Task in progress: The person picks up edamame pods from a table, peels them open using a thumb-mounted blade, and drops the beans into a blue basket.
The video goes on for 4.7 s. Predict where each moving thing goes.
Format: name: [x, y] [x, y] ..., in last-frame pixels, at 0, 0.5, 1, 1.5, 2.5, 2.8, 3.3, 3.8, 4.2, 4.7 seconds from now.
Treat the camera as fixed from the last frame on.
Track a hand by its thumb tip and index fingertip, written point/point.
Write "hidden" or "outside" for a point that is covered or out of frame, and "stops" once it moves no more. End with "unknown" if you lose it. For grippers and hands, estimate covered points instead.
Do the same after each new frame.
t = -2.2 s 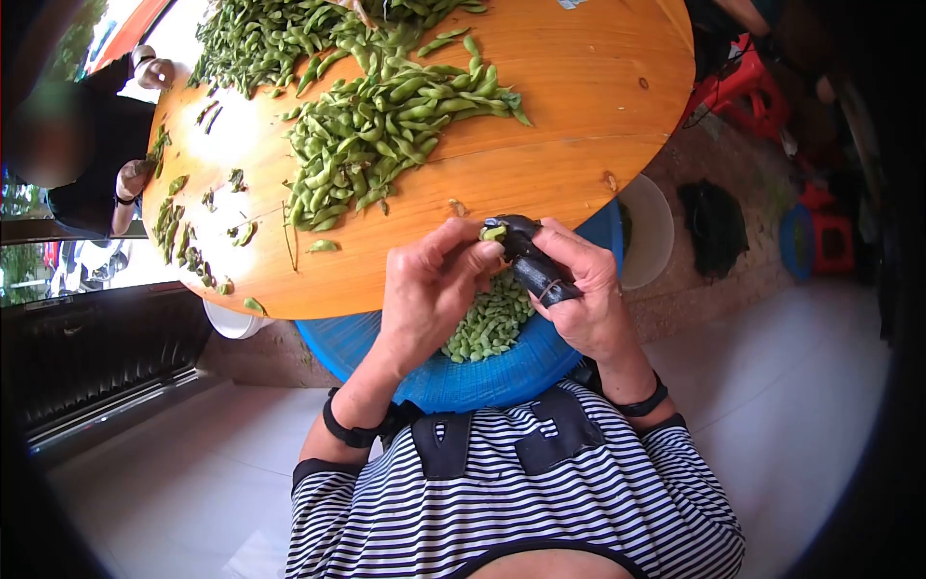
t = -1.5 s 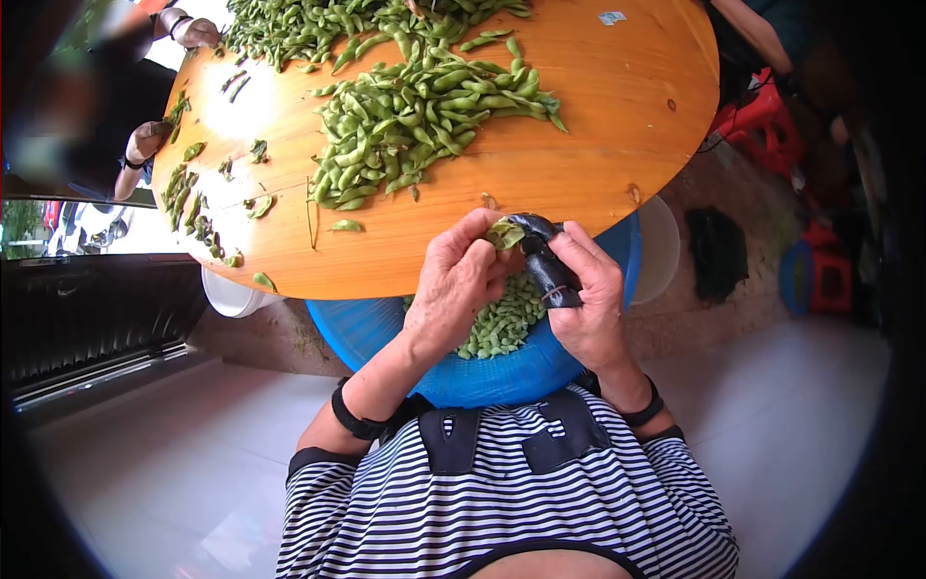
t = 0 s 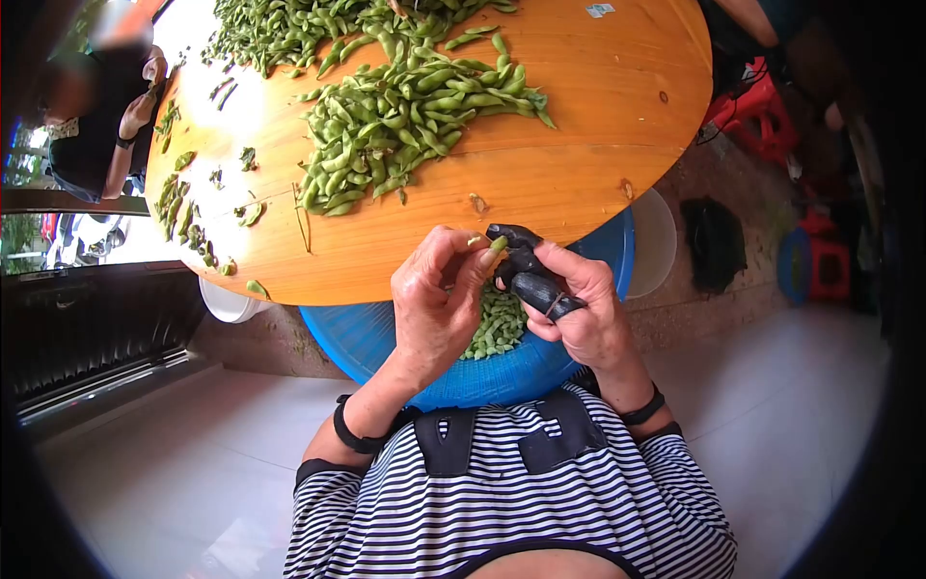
green edamame pod: [496, 248] [507, 260] [506, 267] [613, 242] hidden hidden hidden hidden hidden hidden
green edamame pod: hidden hidden hidden hidden [516, 222] [522, 233] [532, 256] [524, 250] [514, 242] [525, 240]
left hand: [485, 254]/[482, 249] [509, 268]/[505, 273] [494, 257]/[499, 292] [512, 321]/[523, 303] [518, 249]/[512, 236] [501, 254]/[509, 246] [521, 269]/[515, 236] [526, 258]/[529, 235] [506, 245]/[528, 227] [515, 251]/[527, 215]
right hand: [541, 293]/[506, 258] [539, 305]/[519, 261] [550, 313]/[528, 283] [642, 288]/[634, 260] [562, 276]/[527, 255] [564, 279]/[529, 269] [577, 269]/[548, 254] [565, 296]/[549, 259] [546, 302]/[537, 255] [557, 285]/[552, 242]

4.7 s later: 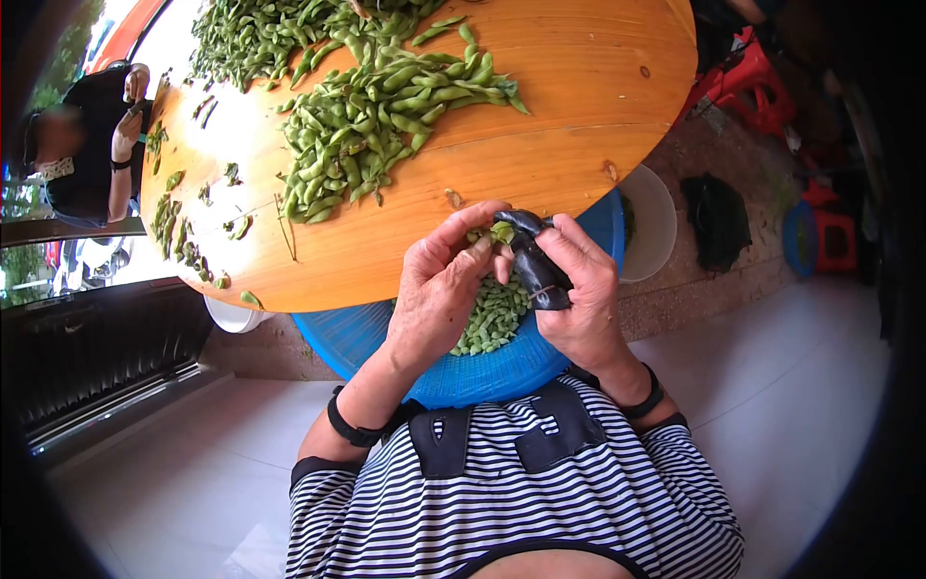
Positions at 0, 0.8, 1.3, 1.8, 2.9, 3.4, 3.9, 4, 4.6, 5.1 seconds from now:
green edamame pod: hidden hidden [498, 133] [504, 204] [505, 241] [495, 210] [499, 225] [501, 221] [574, 233] hidden
left hand: [489, 245]/[502, 207] [478, 207]/[499, 197] [474, 149]/[475, 142] [491, 221]/[492, 214] [494, 243]/[491, 258] [511, 231]/[513, 237] [482, 220]/[517, 229] [485, 223]/[519, 226] [507, 265]/[534, 256] [438, 146]/[466, 133]
right hand: [538, 277]/[528, 233] [707, 260]/[703, 228] [619, 253]/[606, 214] [553, 263]/[522, 224] [558, 271]/[522, 240] [540, 244]/[519, 207] [566, 234]/[529, 198] [567, 230]/[538, 196] [624, 257]/[597, 198] [695, 236]/[688, 200]

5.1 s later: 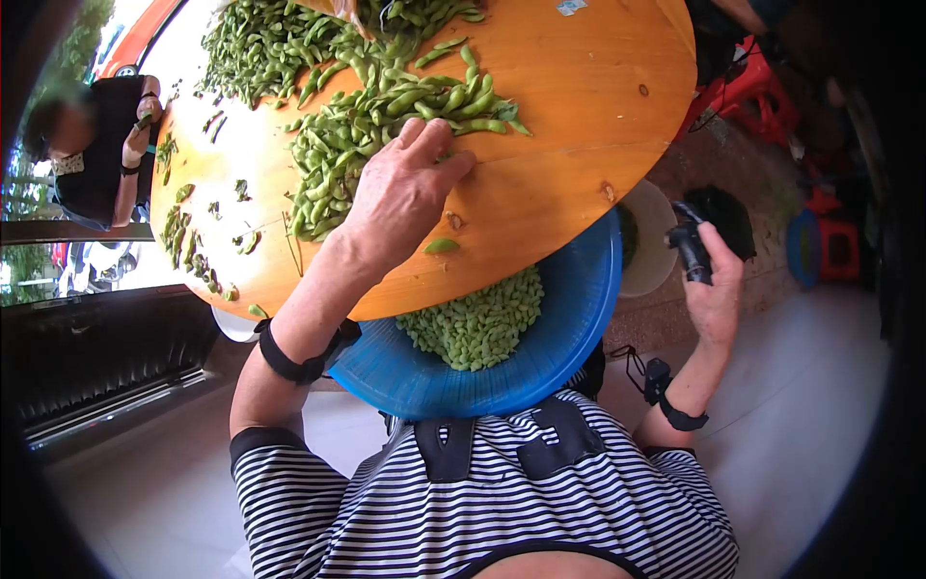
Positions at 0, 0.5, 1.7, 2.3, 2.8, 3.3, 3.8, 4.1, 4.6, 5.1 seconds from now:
green edamame pod: [443, 156] [491, 234] [511, 266] [497, 247] [504, 251] [495, 260] [498, 274] [496, 287] [502, 275] [538, 241]
left hand: [439, 170]/[466, 157] [492, 257]/[481, 241] [505, 290]/[495, 284] [492, 249]/[515, 248] [500, 249]/[514, 241] [486, 259]/[495, 260] [485, 258]/[497, 264] [490, 260]/[510, 272] [495, 254]/[509, 278] [501, 277]/[527, 281]
right hand: [691, 255]/[685, 219] [546, 292]/[514, 256] [558, 286]/[527, 269] [536, 303]/[518, 251] [554, 287]/[541, 245] [535, 281]/[532, 233] [529, 297]/[517, 259] [531, 306]/[517, 270] [541, 312]/[529, 253] [571, 276]/[575, 238]

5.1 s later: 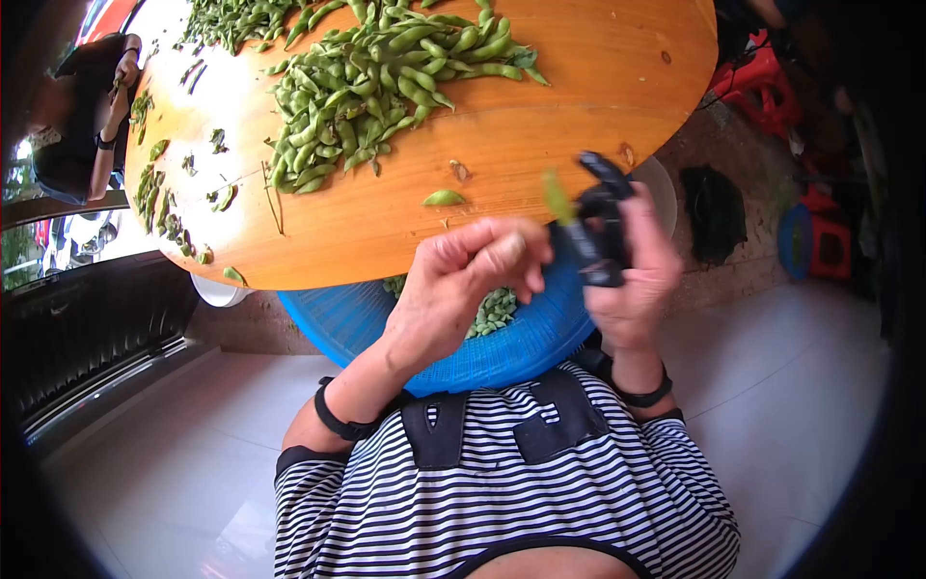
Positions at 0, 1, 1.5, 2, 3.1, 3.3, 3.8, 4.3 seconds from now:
short green edamame pod: [443, 198] [515, 221] [522, 255] hidden hidden hidden hidden hidden
pile of edamame pods: [370, 91] hidden hidden hidden [420, 52] [421, 69] stops
green edamame pod: hidden hidden hidden hidden hidden [373, 223] [373, 221] [454, 232]
left hand: [519, 237]/[546, 244] [508, 235]/[493, 228] [513, 256]/[498, 266] [466, 320]/[461, 318] [466, 134]/[396, 69] [349, 141]/[348, 121] [404, 229]/[405, 221] [450, 249]/[457, 222]
right hand: [592, 241]/[600, 199] [563, 298]/[524, 242] [563, 284]/[532, 255] [596, 277]/[588, 240] [687, 209]/[690, 179] [691, 229]/[692, 199] [611, 273]/[589, 230] [504, 267]/[471, 227]

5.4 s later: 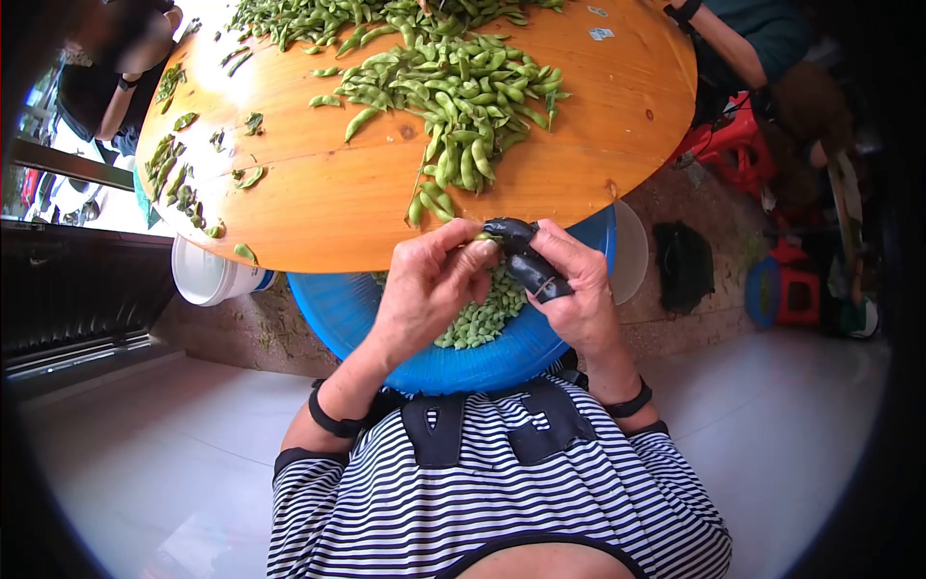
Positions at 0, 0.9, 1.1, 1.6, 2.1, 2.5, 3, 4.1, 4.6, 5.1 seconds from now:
green edamame pod: [488, 239] [500, 251] [505, 248] [668, 245] hidden hidden hidden hidden hidden hidden
green edamame pod: [435, 207] [435, 207] [435, 207] [429, 203] [485, 216] [497, 245] [503, 263] hidden hidden hidden
green edamame pod: hidden hidden hidden hidden hidden hidden hidden [506, 239] [501, 247] [481, 247]
left hand: [487, 248]/[492, 256] [484, 260]/[511, 245] [494, 259]/[515, 243] [420, 238]/[445, 213] [476, 237]/[469, 222] [502, 257]/[488, 255] [514, 273]/[501, 266] [493, 253]/[482, 251] [483, 258]/[484, 236] [472, 265]/[490, 221]
right hand: [539, 277]/[510, 239] [545, 285]/[530, 244] [547, 290]/[535, 253] [681, 282]/[676, 255] [536, 278]/[509, 239] [537, 292]/[506, 248] [537, 295]/[512, 255] [541, 293]/[502, 255] [537, 293]/[499, 251] [520, 297]/[507, 258]

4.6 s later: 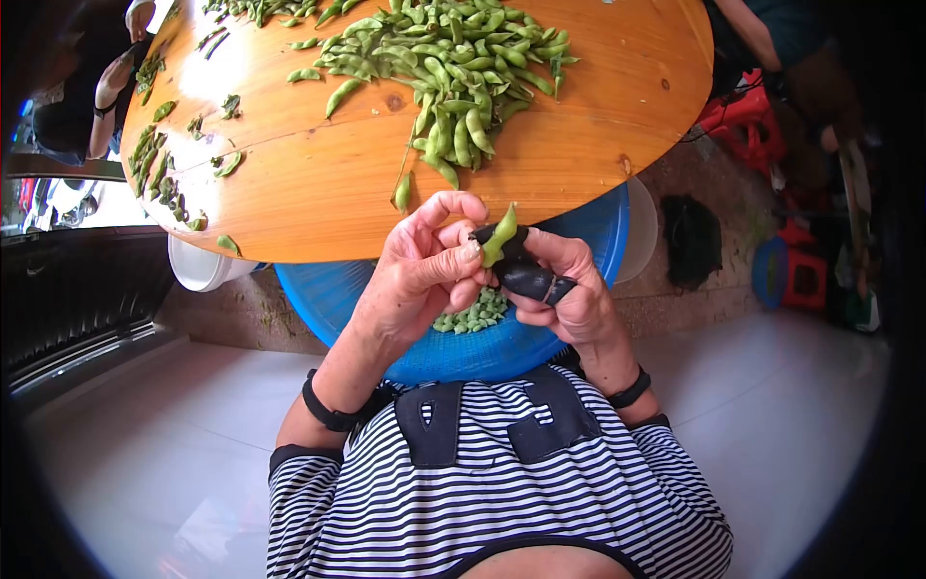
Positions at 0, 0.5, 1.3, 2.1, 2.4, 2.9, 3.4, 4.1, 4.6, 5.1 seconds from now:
green edamame pod: [499, 236] [478, 232] hidden hidden hidden hidden hidden hidden hidden hidden
short green edamame pod: [402, 190] [402, 190] [428, 204] [488, 237] [485, 249] [564, 236] hidden hidden hidden hidden
green edamame pod: [444, 171] [444, 171] [444, 171] [444, 171] [444, 171] [444, 171] [448, 173] [495, 218] [492, 239] [492, 229]
left hand: [478, 251]/[480, 222] [468, 251]/[488, 203] [419, 213]/[416, 206] [470, 236]/[462, 254] [479, 264]/[457, 271] [498, 260]/[517, 241] [425, 184]/[446, 157] [478, 231]/[472, 218] [511, 261]/[495, 247] [492, 238]/[500, 258]
right hand: [541, 288]/[497, 239] [521, 288]/[507, 245] [583, 269]/[558, 237] [528, 282]/[492, 234] [549, 277]/[531, 232] [576, 256]/[573, 220] [665, 235]/[663, 203] [535, 274]/[505, 210] [535, 270]/[510, 232] [540, 278]/[521, 231]

